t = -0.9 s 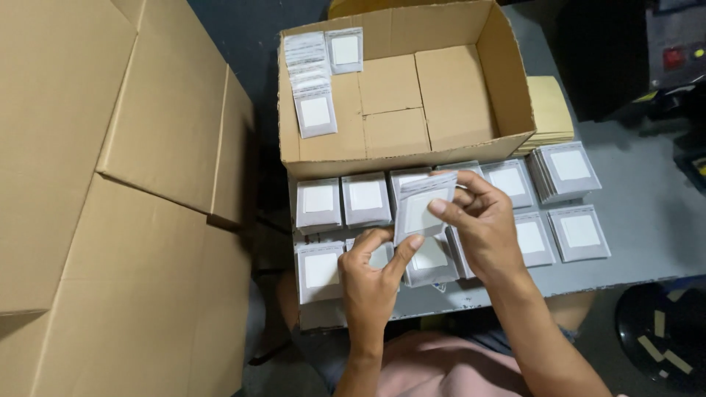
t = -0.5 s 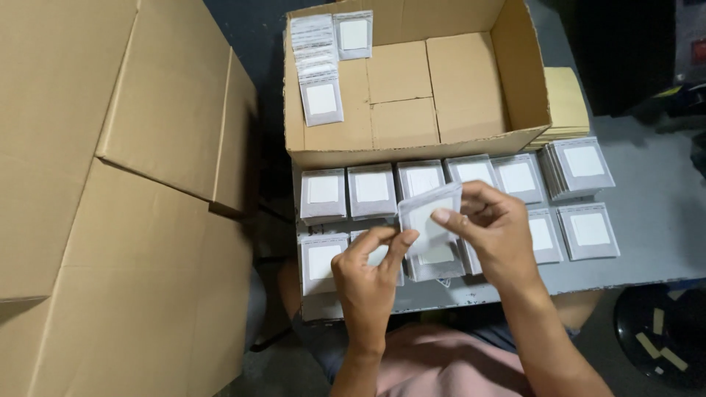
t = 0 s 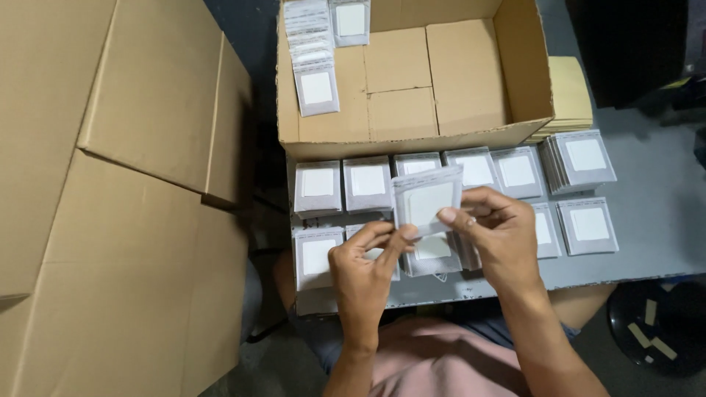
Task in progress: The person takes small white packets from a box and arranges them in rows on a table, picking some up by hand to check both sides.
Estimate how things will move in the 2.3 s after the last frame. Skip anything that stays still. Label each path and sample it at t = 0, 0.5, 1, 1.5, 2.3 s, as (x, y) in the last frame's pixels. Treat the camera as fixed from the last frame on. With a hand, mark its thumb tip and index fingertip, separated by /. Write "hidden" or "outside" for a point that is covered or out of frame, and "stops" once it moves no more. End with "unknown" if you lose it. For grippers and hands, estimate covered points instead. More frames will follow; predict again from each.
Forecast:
small white packet in clear sleeve: (428, 202) (412, 208) (425, 212) (432, 214) (434, 215)
left hand: (414, 231)/(410, 229) (397, 222)/(381, 215) (409, 221)/(381, 198) (418, 231)/(380, 192) (431, 235)/(375, 188)
right hand: (442, 212)/(447, 203) (421, 228)/(422, 203) (430, 222)/(433, 208) (473, 207)/(466, 197) (456, 222)/(469, 182)

